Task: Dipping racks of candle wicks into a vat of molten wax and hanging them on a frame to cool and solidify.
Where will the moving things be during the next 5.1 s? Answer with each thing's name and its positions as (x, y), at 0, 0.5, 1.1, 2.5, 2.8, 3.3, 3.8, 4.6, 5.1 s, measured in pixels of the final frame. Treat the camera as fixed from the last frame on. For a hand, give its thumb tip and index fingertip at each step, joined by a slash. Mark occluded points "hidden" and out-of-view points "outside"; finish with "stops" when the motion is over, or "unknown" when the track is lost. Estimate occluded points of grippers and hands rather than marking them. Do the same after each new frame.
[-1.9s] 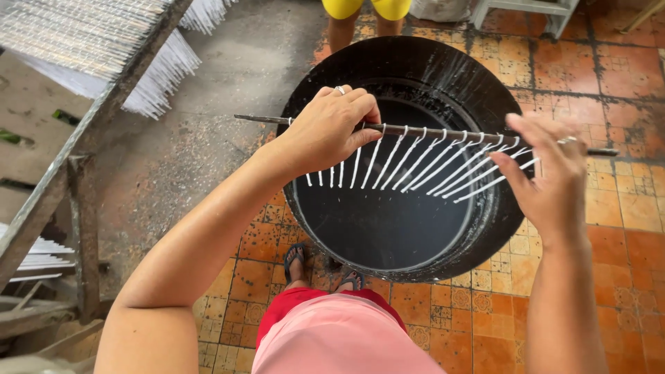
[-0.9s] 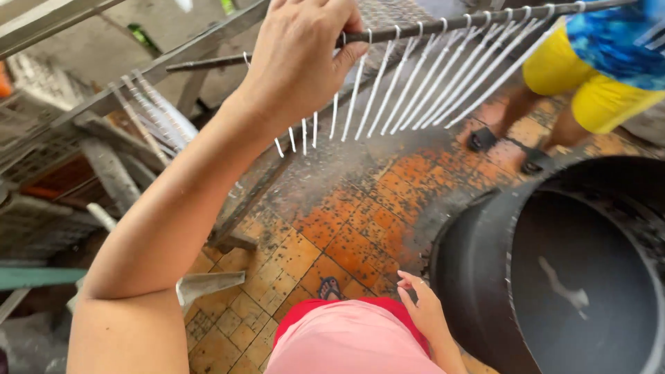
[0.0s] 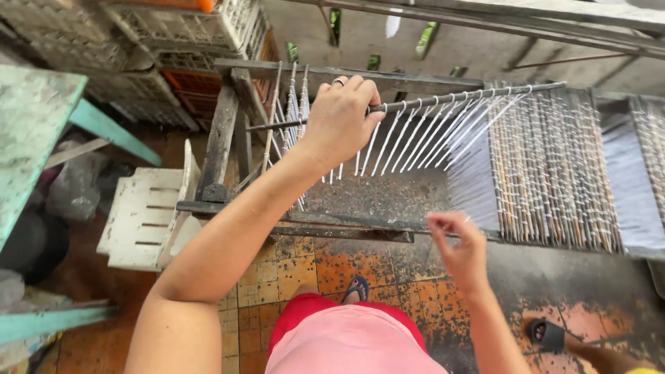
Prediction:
wooden rod with white candle wicks: (405, 106) (384, 119) (375, 137) (313, 139) (311, 136) (310, 135) (305, 143) stops
left hand: (383, 121)/(372, 109) (368, 135)/(358, 128) (340, 161)/(333, 153) (253, 202)/(255, 201) (249, 199)/(252, 198) (245, 195)/(247, 194) (277, 155)/(280, 153) (490, 176)/(485, 174) (488, 172)/(478, 171)
right hand: (430, 225)/(426, 218) (395, 120)/(393, 123) (373, 133)/(375, 140) (310, 134)/(314, 138) (308, 132)/(313, 135) (307, 131)/(312, 135) (400, 178)/(402, 175) (526, 208)/(524, 202) (539, 213)/(536, 209)

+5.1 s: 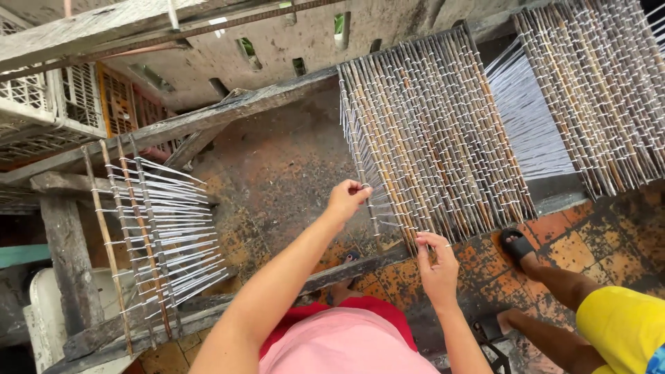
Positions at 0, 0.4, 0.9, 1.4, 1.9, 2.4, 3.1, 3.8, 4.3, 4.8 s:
wooden rod with white candle wicks: (359, 164) (289, 167) outside outside outside outside outside outside outside outside
left hand: (370, 191)/(363, 191) (290, 192)/(284, 191) outside outside outside outside outside outside outside outside
right hand: (423, 244)/(418, 242) (385, 310)/(379, 302) outside outside outside outside outside outside outside outside

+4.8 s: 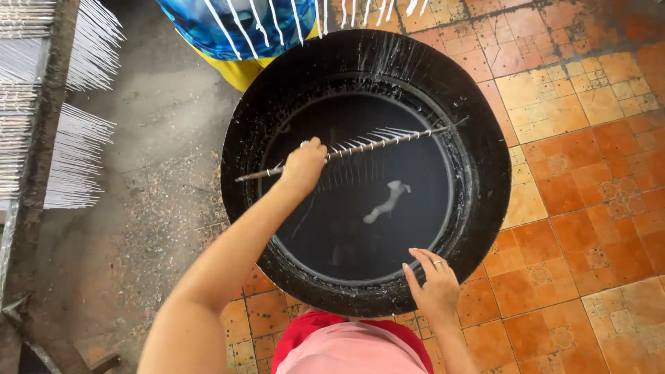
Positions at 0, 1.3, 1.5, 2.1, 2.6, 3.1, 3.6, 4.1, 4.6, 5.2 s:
wooden rod with white candle wicks: (348, 152) (348, 184) (347, 178) (350, 147) (382, 197) (384, 197) (355, 136) (353, 185) (353, 188) (351, 162)
left hand: (323, 160)/(318, 159) (333, 190)/(331, 188) (331, 184)/(328, 182) (321, 157)/(319, 150) (338, 208)/(333, 194) (343, 207)/(338, 193) (319, 142)/(324, 145) (325, 195)/(333, 187) (326, 195)/(335, 185) (324, 169)/(330, 165)
right hand: (406, 266)/(411, 251) (420, 257)/(411, 254) (420, 258)/(411, 255) (473, 191)/(475, 166) (528, 210)/(515, 180) (504, 208)/(491, 178) (404, 276)/(402, 254) (404, 263)/(401, 251) (404, 261)/(400, 250) (400, 267)/(400, 257)

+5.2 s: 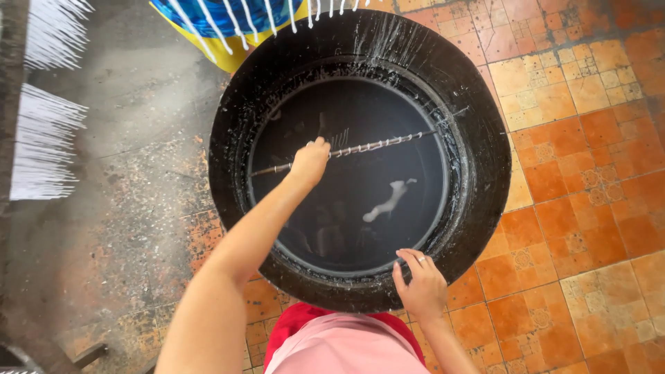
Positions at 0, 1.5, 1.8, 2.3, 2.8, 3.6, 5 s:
wooden rod with white candle wicks: (345, 153) (406, 247) (406, 250) (402, 257) (394, 250) (347, 168) (345, 188)
left hand: (317, 159)/(324, 156) (344, 259)/(337, 247) (342, 263)/(332, 245) (377, 280)/(374, 257) (379, 260)/(366, 247) (338, 173)/(336, 165) (332, 191)/(334, 190)
right hand: (398, 264)/(397, 253) (496, 255)/(499, 242) (503, 257)/(503, 246) (500, 264)/(500, 253) (507, 279)/(534, 258) (394, 264)/(398, 267) (396, 260)/(393, 262)

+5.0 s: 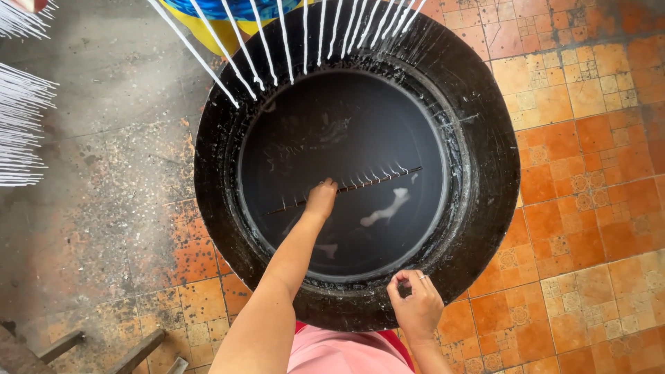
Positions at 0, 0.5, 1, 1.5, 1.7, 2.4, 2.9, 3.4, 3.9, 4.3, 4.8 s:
wooden rod with white candle wicks: (344, 190) (349, 169) (413, 238) (420, 308) (419, 314) (417, 294) (359, 173) (341, 174) (340, 178) (343, 157) (382, 170)
left hand: (330, 193)/(332, 192) (339, 170)/(338, 164) (387, 234)/(390, 236) (391, 310)/(397, 305) (392, 317)/(399, 312) (398, 297)/(398, 290) (344, 177)/(347, 172) (322, 183)/(331, 175) (323, 184)/(330, 180) (324, 165)/(333, 159) (352, 165)/(361, 175)
right hand: (399, 280)/(396, 283) (395, 284)/(398, 286) (418, 300)/(426, 295) (524, 310)/(529, 297) (527, 310)/(532, 297) (443, 313)/(438, 317) (403, 293)/(408, 295) (409, 280)/(403, 275) (411, 279)/(403, 275) (411, 285)/(403, 282) (409, 288)/(404, 281)

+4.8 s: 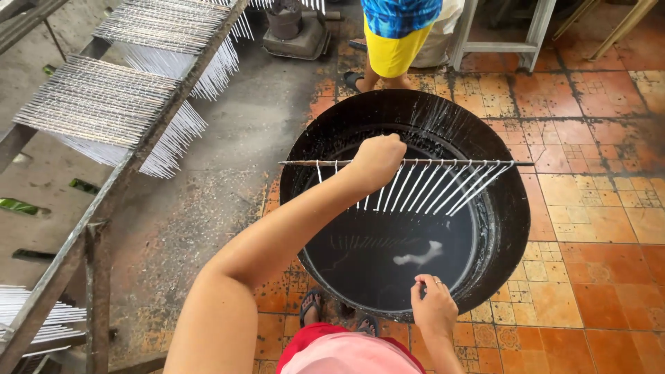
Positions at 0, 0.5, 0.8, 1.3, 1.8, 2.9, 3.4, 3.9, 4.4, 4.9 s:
wooden rod with white candle wicks: (405, 163) (418, 168) (418, 168) (391, 157) (384, 213) (390, 176) (412, 161) (414, 161) (414, 157) (396, 152)
left hand: (387, 157)/(391, 164) (403, 165)/(401, 170) (404, 168)/(401, 167) (372, 161)/(381, 159) (368, 215)/(374, 211) (375, 174)/(382, 174) (391, 153)/(395, 160) (393, 157)/(399, 160) (397, 159)/(398, 154) (381, 150)/(385, 151)
right hand: (420, 286)/(416, 281) (417, 286)/(415, 285) (416, 287)/(414, 286) (421, 287)/(416, 291) (424, 285)/(419, 285) (423, 287)/(417, 290) (423, 289)/(418, 294) (422, 291)/(416, 295) (420, 291)/(415, 297) (419, 291)/(415, 291)

